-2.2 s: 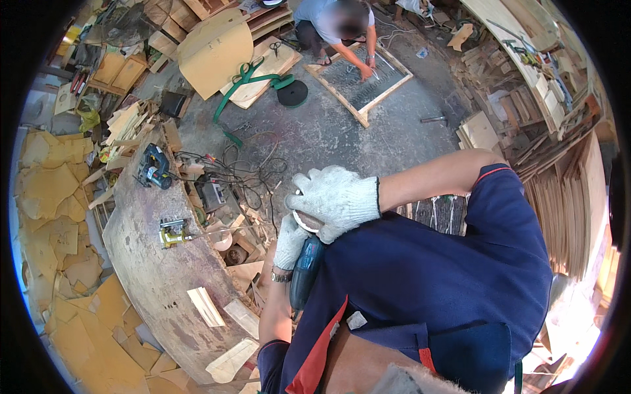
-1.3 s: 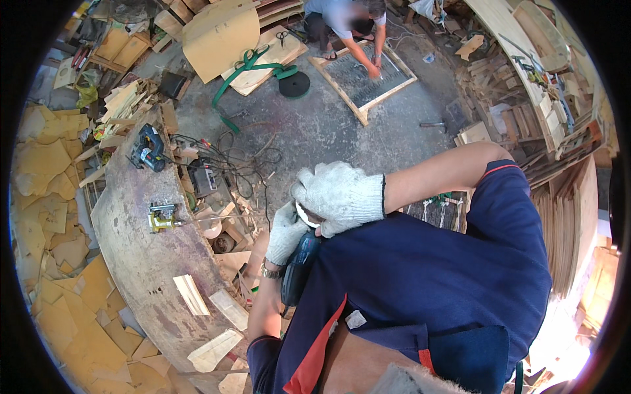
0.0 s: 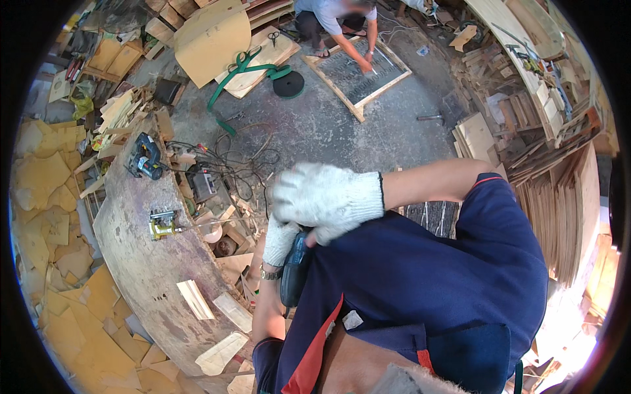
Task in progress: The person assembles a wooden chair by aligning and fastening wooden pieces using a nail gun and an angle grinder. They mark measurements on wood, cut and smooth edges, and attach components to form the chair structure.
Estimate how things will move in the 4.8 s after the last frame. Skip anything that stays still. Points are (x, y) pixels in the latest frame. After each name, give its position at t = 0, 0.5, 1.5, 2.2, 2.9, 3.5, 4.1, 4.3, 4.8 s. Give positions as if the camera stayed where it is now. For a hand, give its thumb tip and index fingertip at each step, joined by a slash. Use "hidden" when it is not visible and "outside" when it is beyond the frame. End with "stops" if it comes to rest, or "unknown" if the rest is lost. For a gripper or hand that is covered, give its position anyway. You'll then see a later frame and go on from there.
dark blue angle grinder: (296, 261) (297, 261) (296, 261) (300, 262) (315, 248) (294, 303) (281, 331) (273, 323) (245, 299)
yellow-rimmed sanding pad: (306, 213) (306, 214) (300, 202) (302, 212) (302, 158) (253, 189) (221, 210) hidden hidden
left hand: (300, 214)/(298, 205) (302, 211)/(298, 201) (301, 214)/(301, 204) (301, 214)/(297, 202) (314, 210)/(312, 205) (272, 298)/(279, 276) (259, 332)/(263, 319) (251, 326)/(255, 313) (227, 302)/(234, 290)
right hand: (317, 237)/(292, 215) (320, 230)/(290, 210) (319, 227)/(297, 191) (314, 231)/(277, 203) (328, 185)/(275, 149) (255, 186)/(258, 183) (220, 208)/(222, 204) (225, 218)/(228, 213) (238, 199)/(241, 194)

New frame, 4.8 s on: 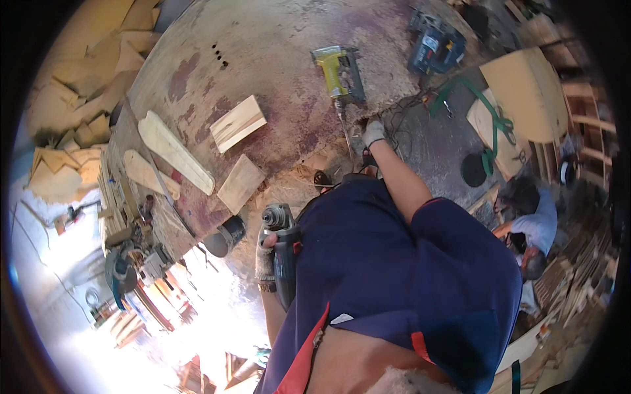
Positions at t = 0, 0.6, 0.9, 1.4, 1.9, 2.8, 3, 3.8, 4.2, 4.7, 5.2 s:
dark blue angle grinder: (283, 252) (289, 256) (287, 258) (292, 260) (296, 260) (296, 260) (295, 261) (295, 260) stops
green grinding disc: hidden hidden hidden hidden hidden hidden hidden (293, 201) (286, 209) (287, 208) (278, 214)
left hand: (272, 234)/(280, 217) (276, 235)/(285, 214) (276, 237)/(283, 212) (278, 237)/(285, 214) (286, 235)/(287, 209) (286, 236)/(290, 211) (285, 237)/(290, 211) (299, 227)/(292, 214) (297, 228)/(288, 212) (297, 228)/(289, 203) (296, 227)/(290, 204)
right hand: (363, 129)/(368, 131) (364, 130)/(376, 131) (369, 123)/(379, 117) (393, 108)/(384, 105) (377, 109)/(373, 112) (381, 106)/(372, 108) (383, 103)/(372, 112) (316, 210)/(282, 170) (312, 221)/(280, 180) (308, 220)/(279, 178) (299, 216)/(272, 186)

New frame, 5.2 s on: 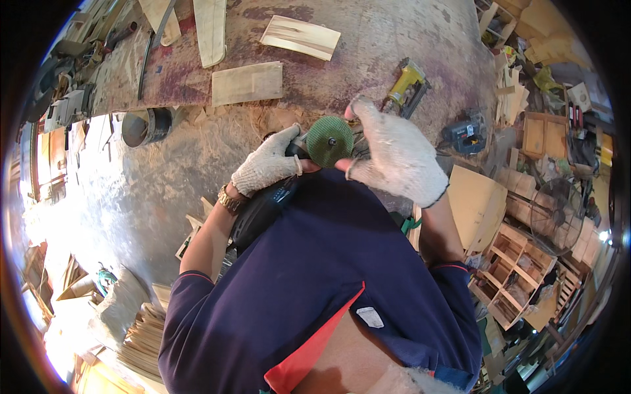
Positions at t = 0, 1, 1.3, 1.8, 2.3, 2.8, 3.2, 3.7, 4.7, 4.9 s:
right hand: (351, 159)/(355, 115) (327, 136)/(335, 124) (335, 149)/(334, 126) (336, 151)/(337, 131) (332, 154)/(335, 129) (328, 153)/(339, 127) (334, 160)/(340, 133) (330, 151)/(346, 149) (329, 155)/(335, 135) (328, 154)/(337, 139)

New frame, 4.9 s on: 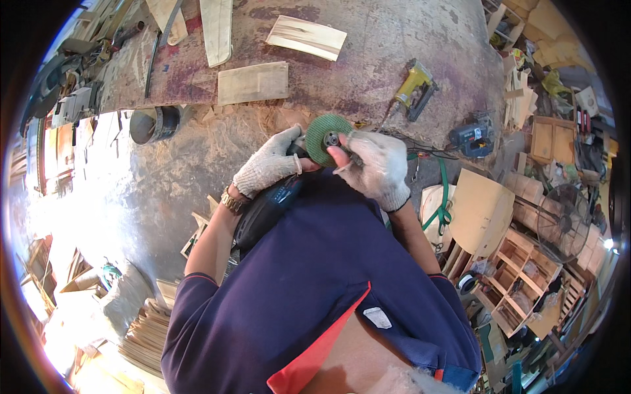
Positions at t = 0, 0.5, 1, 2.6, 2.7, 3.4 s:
dark blue angle grinder: (280, 192) (280, 196) (284, 199) (280, 206) (280, 205) (277, 194)
green grinding disc: (329, 140) (329, 140) (337, 145) (332, 154) (332, 154) (317, 146)
metal lock nut: (332, 139) (332, 139) (341, 146) (335, 155) (335, 154) (324, 145)
left hand: (316, 165)/(314, 143) (319, 167)/(319, 147) (321, 168)/(317, 150) (320, 176)/(319, 152) (319, 178)/(320, 151) (313, 172)/(317, 134)
right hand: (331, 155)/(340, 140) (334, 155)/(336, 125) (341, 151)/(342, 135) (330, 169)/(339, 143) (329, 170)/(338, 143) (333, 121)/(325, 135)

